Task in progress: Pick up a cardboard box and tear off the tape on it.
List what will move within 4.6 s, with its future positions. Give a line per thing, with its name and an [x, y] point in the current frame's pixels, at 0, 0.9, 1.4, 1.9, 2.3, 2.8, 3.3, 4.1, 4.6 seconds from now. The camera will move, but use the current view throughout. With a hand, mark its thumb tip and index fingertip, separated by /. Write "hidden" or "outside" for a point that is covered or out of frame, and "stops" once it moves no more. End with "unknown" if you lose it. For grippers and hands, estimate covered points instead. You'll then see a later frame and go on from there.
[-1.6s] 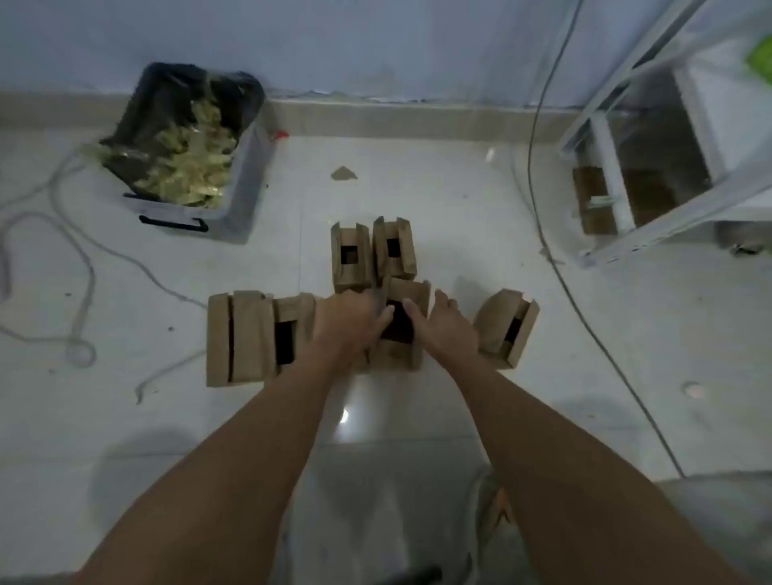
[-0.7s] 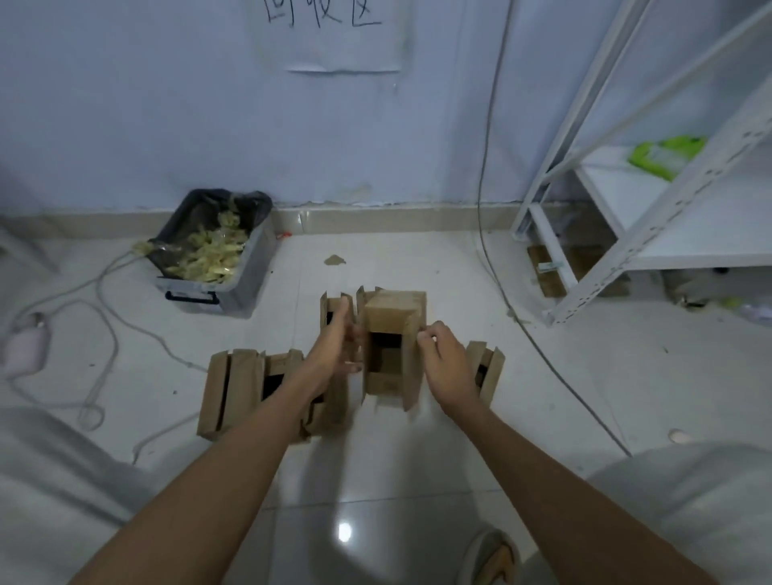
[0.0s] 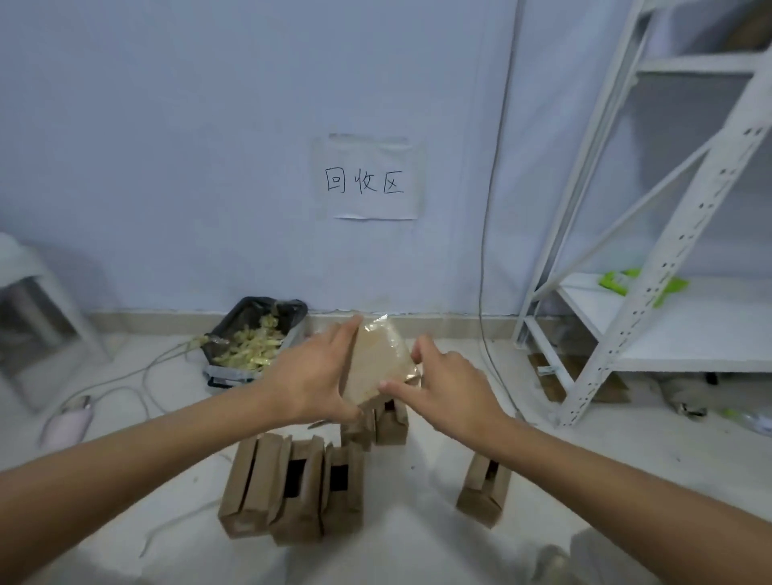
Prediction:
brown cardboard box: [376, 364] [324, 353] [332, 361] [333, 369] [332, 375] [333, 368] [334, 368] [330, 382] [327, 392]
strip of clear packing tape: [396, 344] [352, 351] [360, 367] [362, 376] [362, 382] [363, 375] [362, 375] [360, 394] [359, 405]
left hand: [365, 417]/[364, 314] [318, 397]/[322, 314] [315, 408]/[338, 325] [317, 414]/[340, 329] [312, 420]/[337, 340] [315, 411]/[338, 337] [315, 405]/[335, 333] [301, 417]/[340, 355] [299, 422]/[342, 360]
right hand: [380, 382]/[419, 367] [359, 361]/[370, 353] [364, 356]/[356, 347] [363, 357]/[359, 348] [365, 361]/[366, 357] [367, 350]/[363, 350] [406, 339]/[382, 345] [366, 367]/[352, 363] [371, 386]/[369, 382]

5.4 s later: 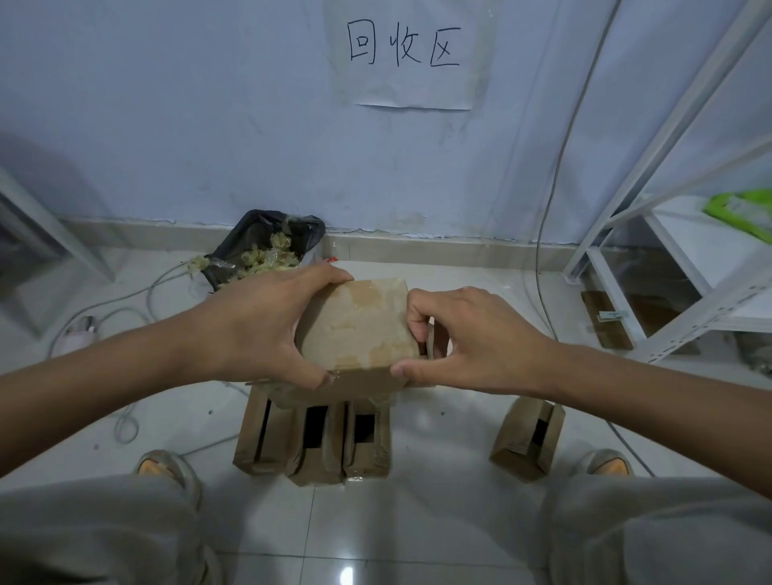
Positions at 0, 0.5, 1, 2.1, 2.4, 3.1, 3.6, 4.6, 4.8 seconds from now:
brown cardboard box: [352, 340] [355, 327] [383, 329] [363, 347] [367, 341] [366, 362] [365, 347] [359, 335] [363, 338]
strip of clear packing tape: [408, 328] [407, 319] [422, 304] [371, 339] [377, 335] [379, 349] [381, 335] [410, 281] [429, 283]
left hand: [330, 385]/[353, 278] [337, 382]/[352, 272] [369, 399]/[373, 278] [351, 405]/[365, 274] [359, 396]/[368, 278] [343, 411]/[370, 297] [346, 404]/[362, 284] [382, 382]/[343, 272] [386, 381]/[347, 275]
right hand: [393, 372]/[426, 336] [404, 345]/[426, 342] [390, 307]/[400, 285] [385, 361]/[381, 281] [397, 308]/[385, 273] [406, 306]/[406, 310] [434, 288]/[429, 293] [453, 240]/[451, 250] [447, 248]/[437, 255]

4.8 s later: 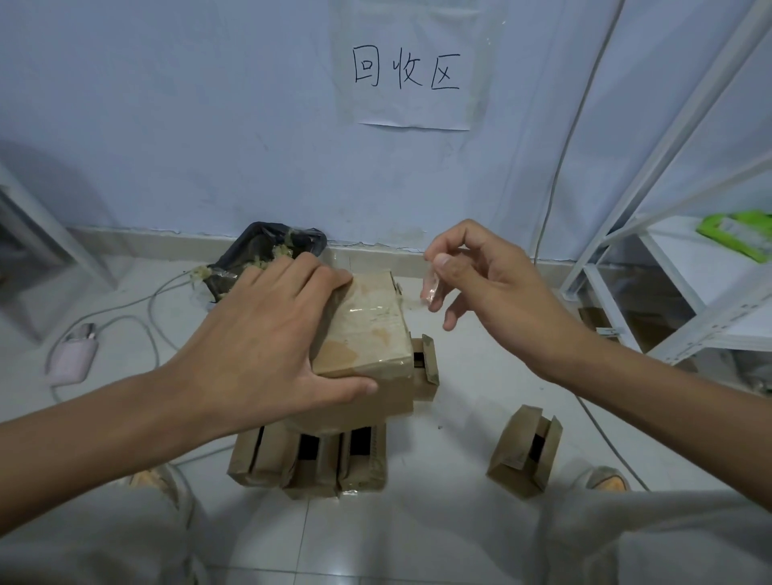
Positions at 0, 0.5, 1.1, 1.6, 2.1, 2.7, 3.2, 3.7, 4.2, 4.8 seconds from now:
brown cardboard box: [359, 344] [353, 332] [349, 342] [350, 334] [355, 333] [333, 334] [339, 329] [329, 305] [335, 301] [321, 295]
strip of clear packing tape: [425, 292] [404, 327] [400, 343] [386, 339] [379, 336] [388, 302] [393, 316] [395, 332] [398, 344] [396, 316]
left hand: [381, 387]/[346, 283] [367, 387]/[344, 283] [357, 399]/[340, 290] [354, 392]/[335, 288] [348, 383]/[334, 285] [342, 374]/[318, 274] [347, 385]/[329, 276] [336, 363]/[314, 255] [330, 351]/[313, 247] [323, 352]/[304, 246]
right hand: [443, 259]/[434, 266] [403, 317]/[404, 310] [408, 315]/[418, 329] [386, 318]/[400, 294] [388, 320]/[397, 322] [412, 324]/[416, 327] [390, 334]/[391, 307] [402, 317]/[410, 329] [397, 356]/[384, 353] [414, 313]/[393, 295]

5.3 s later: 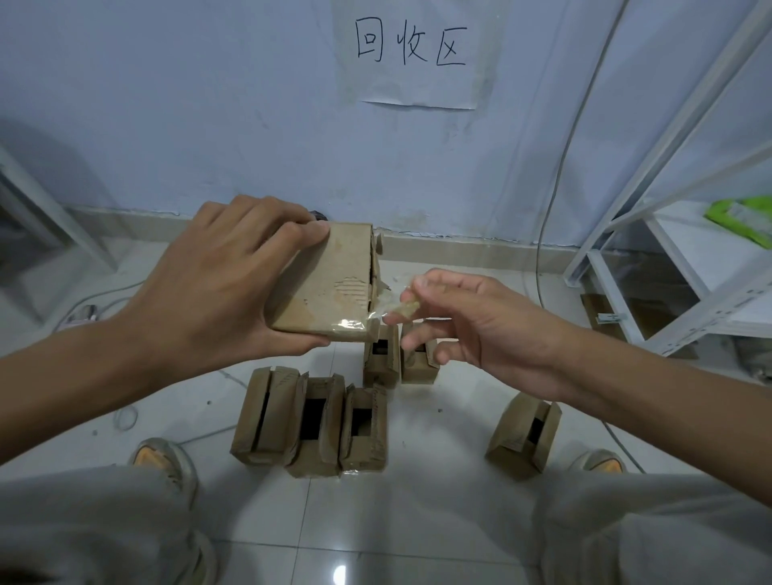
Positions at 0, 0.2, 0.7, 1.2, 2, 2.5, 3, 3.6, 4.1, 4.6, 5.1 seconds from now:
brown cardboard box: [326, 283] [331, 283] [328, 318] [330, 326] [334, 327] [343, 332] [334, 350] [334, 400] [348, 408] [335, 398] [345, 341]
strip of clear packing tape: [393, 308] [393, 313] [384, 324] [382, 323] [383, 317] [380, 321] [380, 308] [382, 312] [395, 320] [399, 332] [410, 318]
left hand: [329, 337]/[313, 230] [329, 337]/[316, 229] [336, 371]/[350, 252] [337, 364]/[344, 242] [349, 367]/[349, 249] [363, 367]/[348, 255] [366, 357]/[352, 238] [363, 362]/[365, 268] [378, 354]/[372, 273] [356, 381]/[366, 281] [351, 381]/[364, 257]
right hand: [412, 286]/[403, 303] [402, 308]/[395, 284] [375, 347]/[370, 319] [381, 334]/[398, 344] [361, 347]/[370, 313] [368, 357]/[396, 342] [374, 330]/[401, 339] [384, 326]/[408, 336] [402, 311]/[432, 320] [407, 307]/[423, 316] [426, 311]/[438, 300]

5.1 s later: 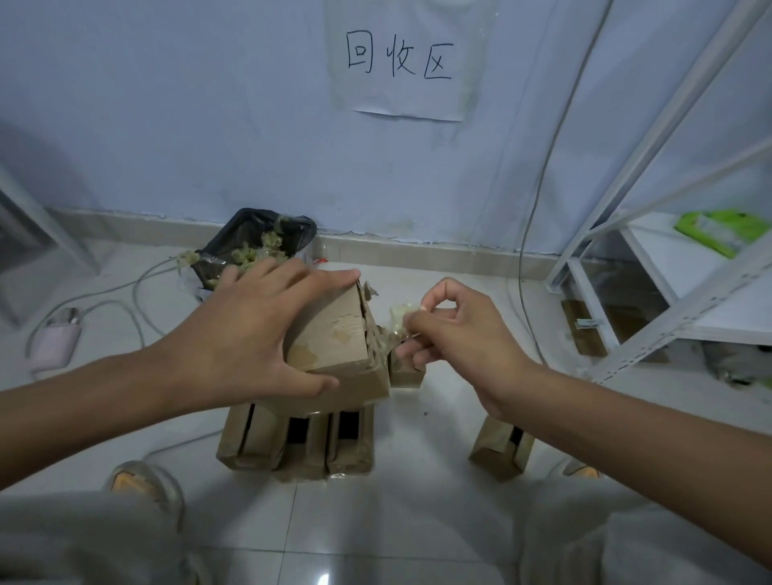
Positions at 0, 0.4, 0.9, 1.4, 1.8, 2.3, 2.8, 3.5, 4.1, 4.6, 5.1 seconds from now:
brown cardboard box: [334, 347] [358, 362] [367, 435] [382, 435] [385, 430] [389, 420] [393, 424] [400, 428] [391, 431] stops
strip of clear packing tape: [396, 326] [404, 342] [397, 428] [422, 428] [422, 425] [421, 420] [429, 421] [430, 415] [419, 409] [428, 415] [411, 415]
left hand: [340, 385]/[353, 268] [369, 410]/[356, 303] [374, 489]/[373, 393] [381, 490]/[394, 392] [382, 482]/[391, 385] [391, 469]/[391, 377] [397, 477]/[396, 382] [411, 481]/[392, 392] [389, 484]/[377, 412] [394, 482]/[380, 411] [388, 487]/[378, 415]
right hand: [411, 319]/[422, 308] [414, 339]/[407, 335] [407, 433]/[390, 432] [425, 432]/[421, 424] [433, 420]/[420, 404] [427, 421]/[428, 419] [434, 420]/[443, 420] [431, 412]/[440, 415] [421, 409]/[432, 416] [422, 410]/[439, 413] [405, 425]/[415, 411]

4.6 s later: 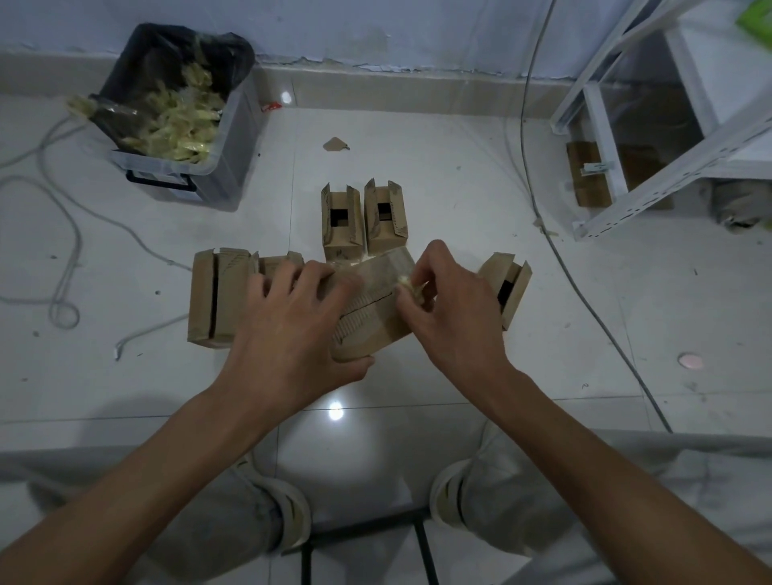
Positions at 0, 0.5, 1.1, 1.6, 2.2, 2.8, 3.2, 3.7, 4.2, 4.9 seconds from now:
brown cardboard box: [365, 304] [362, 309] [370, 297] [365, 298] [360, 304] [374, 340] [349, 403] [404, 427] [376, 418] [333, 316]
strip of clear packing tape: [407, 285] [386, 286] [425, 266] [413, 277] [390, 291] [413, 279] [354, 313] [363, 314] [357, 298] [385, 288]
left hand: [369, 358]/[350, 283] [364, 363]/[347, 288] [361, 353]/[344, 276] [357, 354]/[340, 276] [353, 359]/[341, 284] [387, 377]/[354, 329] [340, 310]/[331, 314] [353, 301]/[327, 330] [325, 253]/[331, 301] [370, 355]/[349, 254]
right hand: [399, 280]/[419, 282] [379, 298]/[391, 281] [421, 264]/[438, 250] [408, 271]/[419, 273] [381, 293]/[409, 306] [417, 279]/[421, 291] [379, 311]/[378, 314] [375, 307]/[373, 304] [377, 292]/[374, 298] [366, 308]/[394, 311]

